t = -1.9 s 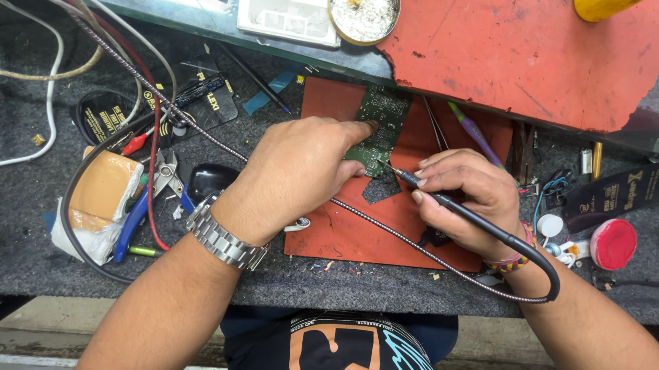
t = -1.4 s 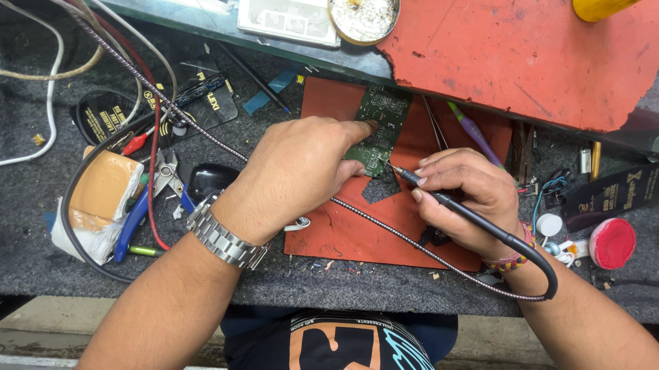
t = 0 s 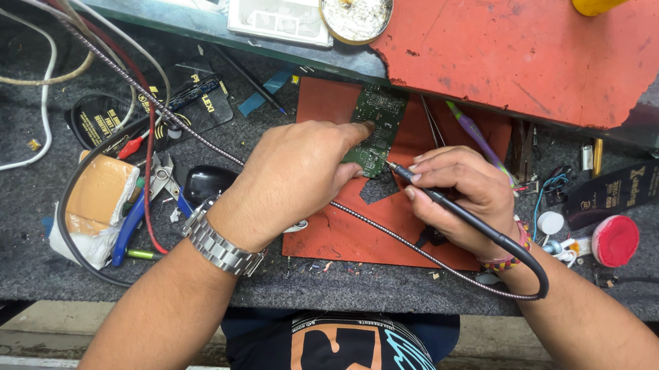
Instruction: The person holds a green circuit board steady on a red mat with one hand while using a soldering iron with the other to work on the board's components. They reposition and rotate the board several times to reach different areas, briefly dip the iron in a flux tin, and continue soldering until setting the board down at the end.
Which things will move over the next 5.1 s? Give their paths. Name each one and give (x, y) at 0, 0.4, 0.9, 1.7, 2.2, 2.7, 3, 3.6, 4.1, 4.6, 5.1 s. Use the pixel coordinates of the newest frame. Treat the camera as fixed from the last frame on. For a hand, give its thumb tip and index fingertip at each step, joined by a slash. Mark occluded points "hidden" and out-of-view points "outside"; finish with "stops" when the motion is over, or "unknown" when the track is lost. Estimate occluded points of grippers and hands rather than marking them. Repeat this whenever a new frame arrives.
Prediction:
right hand: (409, 193)/(418, 181) (410, 190)/(416, 180) (414, 189)/(420, 179) (410, 189)/(416, 179) (414, 202)/(423, 194) (413, 196)/(422, 187) (411, 198)/(418, 188) (411, 198)/(418, 188) (411, 198)/(418, 188) (411, 195)/(418, 185) (421, 188)/(432, 180)

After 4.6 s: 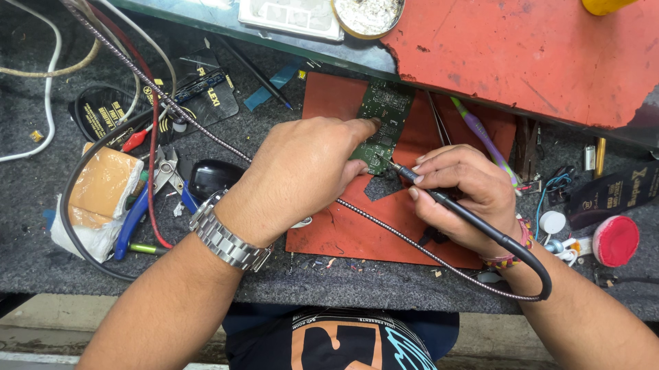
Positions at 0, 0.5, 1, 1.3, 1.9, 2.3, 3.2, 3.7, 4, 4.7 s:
black soldering iron: (459, 211) (470, 207) (478, 210) (476, 210) (476, 210) (475, 208) (474, 207) (475, 206) (473, 205) (478, 220)
right hand: (413, 193)/(421, 184) (423, 186)/(435, 178) (428, 187)/(438, 181) (426, 186)/(436, 180) (428, 185)/(438, 179) (426, 184)/(436, 179) (428, 182)/(439, 176) (428, 181)/(439, 175) (426, 182)/(436, 176) (426, 196)/(436, 190)

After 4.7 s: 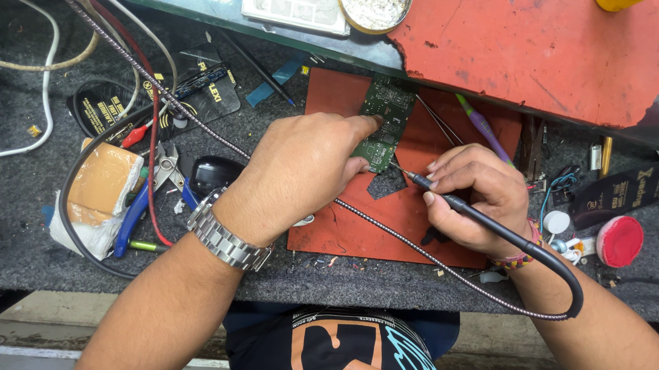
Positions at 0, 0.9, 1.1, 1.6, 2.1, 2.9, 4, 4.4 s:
black soldering iron: (481, 219) (478, 222) (475, 218) (473, 212) (468, 210) (491, 223) (486, 221) (486, 219)
round flux tin: (376, 4) (376, 4) (376, 4) (376, 4) outside (429, 144) (429, 155) (429, 155)
left hand: (363, 167)/(373, 126) (363, 168)/(371, 127) (363, 169)/(371, 129) (389, 96)/(372, 70) (396, 42)/outside (416, 192)/(450, 82) (412, 208)/(459, 91) (414, 208)/(461, 92)
right hand: (429, 194)/(439, 189) (425, 199)/(438, 194) (427, 198)/(440, 187) (430, 190)/(444, 181) (427, 190)/(440, 181) (455, 204)/(483, 197) (449, 206)/(475, 199) (447, 204)/(472, 199)

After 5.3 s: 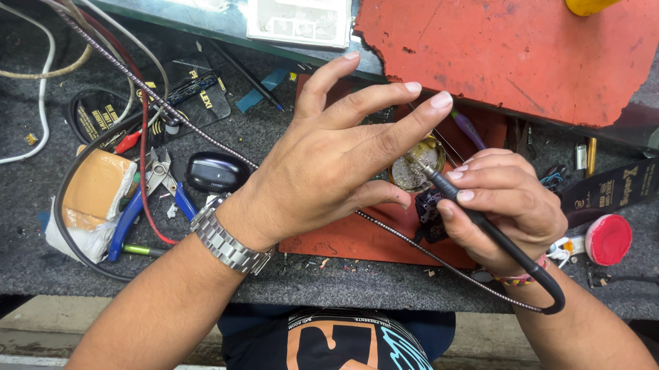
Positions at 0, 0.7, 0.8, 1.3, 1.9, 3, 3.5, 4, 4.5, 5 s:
round flux tin: (415, 161) (417, 160) (416, 161) (344, 36) (299, 12) stops
left hand: (407, 212)/(445, 98) (406, 214)/(445, 96) (407, 214)/(446, 93) (352, 99)/outside (385, 162)/(394, 125) (361, 186)/(378, 146) stops
right hand: (439, 201)/(465, 194) (442, 195)/(469, 192) (445, 194)/(470, 190) (453, 201)/(471, 193) (429, 197)/(444, 195) (424, 200)/(437, 196) (423, 200)/(438, 196) (427, 193)/(440, 188) (424, 195)/(439, 192) (422, 197)/(437, 192)

